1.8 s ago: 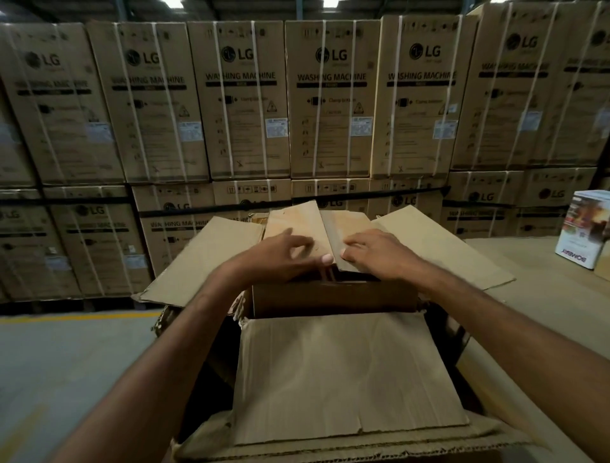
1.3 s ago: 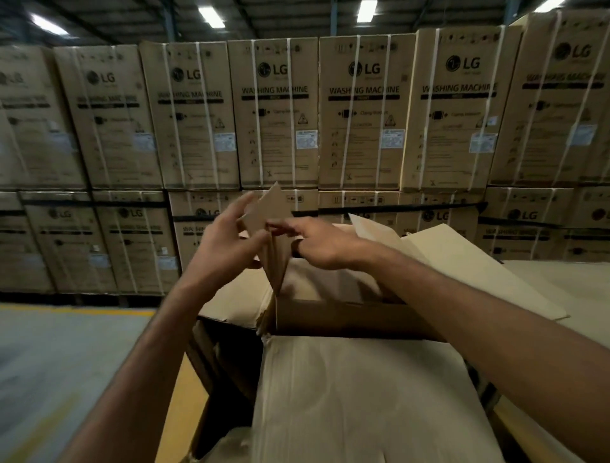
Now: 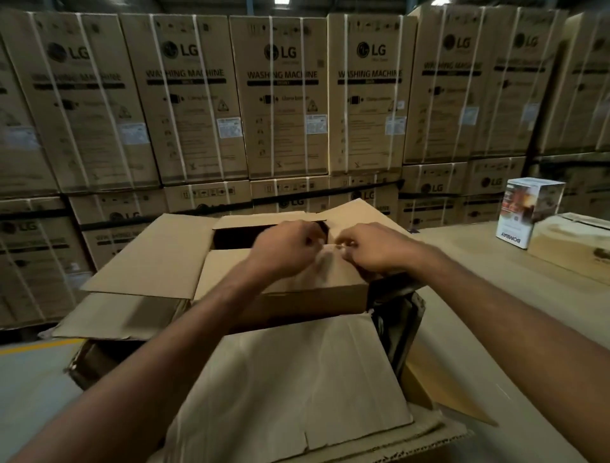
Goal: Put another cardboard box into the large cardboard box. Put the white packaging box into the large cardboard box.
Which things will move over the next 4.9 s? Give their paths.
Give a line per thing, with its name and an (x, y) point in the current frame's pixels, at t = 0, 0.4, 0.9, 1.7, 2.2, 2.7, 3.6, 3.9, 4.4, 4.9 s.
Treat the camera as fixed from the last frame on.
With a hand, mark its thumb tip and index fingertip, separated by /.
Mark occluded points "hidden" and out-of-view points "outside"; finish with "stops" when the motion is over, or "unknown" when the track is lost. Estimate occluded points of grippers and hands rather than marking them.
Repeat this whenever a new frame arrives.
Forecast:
plain brown cardboard box: (281, 269) (278, 279) (268, 290) (274, 291) (275, 299) (274, 289) (300, 260) stops
left hand: (327, 240)/(325, 240) (254, 205)/(251, 213) (258, 318)/(255, 322) (247, 227)/(244, 187) (251, 222)/(246, 215) (252, 229)/(250, 207) (534, 286)/(505, 239) outside outside outside
right hand: (345, 249)/(334, 241) (307, 198)/(313, 216) (301, 305)/(290, 306) (280, 219)/(267, 190) (276, 235)/(274, 220) (279, 227)/(272, 201) (519, 290)/(511, 267) outside outside outside

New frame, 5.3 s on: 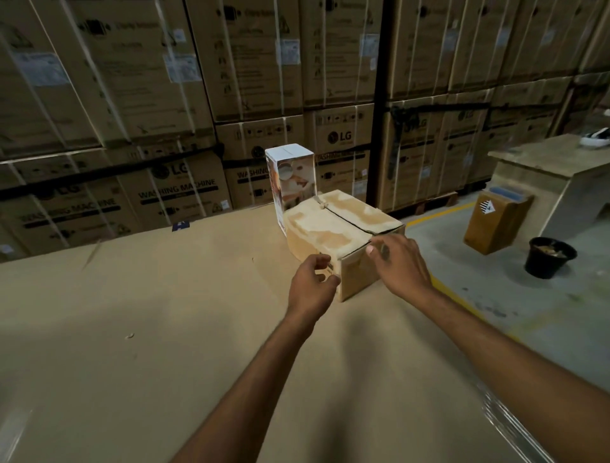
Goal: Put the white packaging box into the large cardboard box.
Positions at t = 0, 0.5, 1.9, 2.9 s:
small worn cardboard box with pale patches: (341, 239) (343, 244) outside hidden
left hand: (337, 274)/(331, 257) (349, 240)/(322, 243) unknown
right hand: (371, 246)/(374, 244) (368, 222)/(388, 217) unknown

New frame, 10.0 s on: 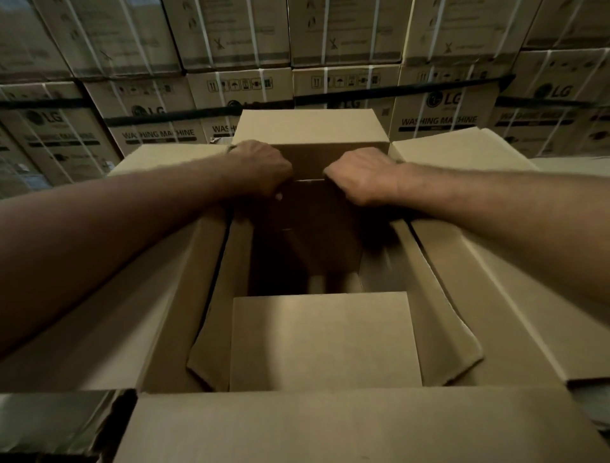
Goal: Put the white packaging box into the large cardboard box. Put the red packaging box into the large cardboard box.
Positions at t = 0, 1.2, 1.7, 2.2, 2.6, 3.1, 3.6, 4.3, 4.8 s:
small worn cardboard box with pale patches: (324, 286) hidden (317, 284) (318, 284) (445, 316) (445, 316) (445, 316) hidden hidden

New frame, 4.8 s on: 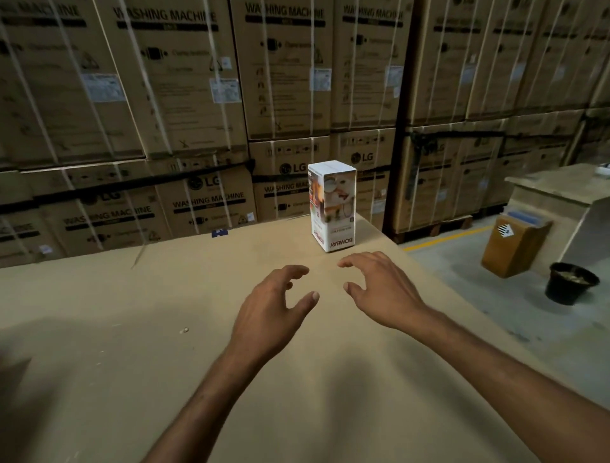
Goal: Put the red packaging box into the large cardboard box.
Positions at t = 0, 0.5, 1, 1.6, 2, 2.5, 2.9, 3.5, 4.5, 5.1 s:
red and white Bombay packaging box: (333, 206) (333, 206) (332, 208) (320, 207) (305, 220) (311, 239) (281, 351) (216, 443) outside (26, 435)
left hand: (323, 285)/(312, 260) (345, 211)/(334, 191) (343, 180)/(327, 165) (318, 176)/(313, 179) (299, 198)/(294, 199) (291, 210)/(297, 228) (215, 307)/(259, 348) outside outside outside
right hand: (349, 278)/(341, 257) (358, 203)/(355, 186) (357, 183)/(357, 191) (347, 216)/(338, 227) (343, 228)/(337, 237) (347, 249)/(341, 254) (320, 301)/(307, 318) (239, 393)/(189, 439) outside outside

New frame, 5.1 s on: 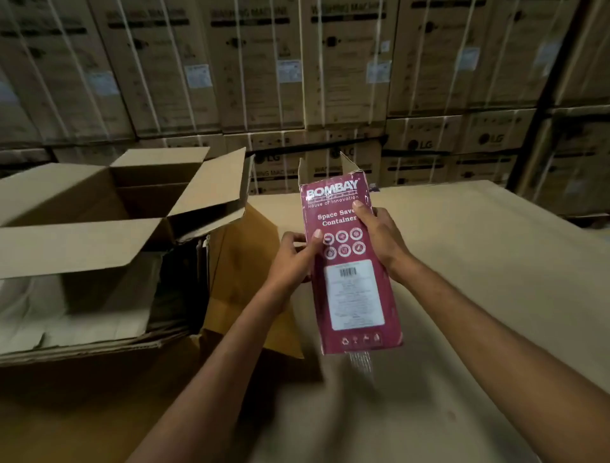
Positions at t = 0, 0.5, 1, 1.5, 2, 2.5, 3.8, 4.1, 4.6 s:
red and white Bombay packaging box: (349, 260) (358, 240) (186, 7) (15, 66) (64, 145) (120, 201) (130, 205) (123, 204) (113, 206)
left hand: (325, 235)/(312, 240) (351, 185)/(315, 97) outside outside (35, 111)/outside (97, 188)/(106, 172) (103, 222)/(119, 176) (94, 224)/(113, 162) (94, 166)/(99, 167)
right hand: (351, 205)/(357, 217) (371, 174)/(408, 93) outside outside (58, 99)/(61, 37) (125, 189)/(130, 169) (141, 206)/(140, 188) (121, 195)/(139, 188) (126, 179)/(112, 179)

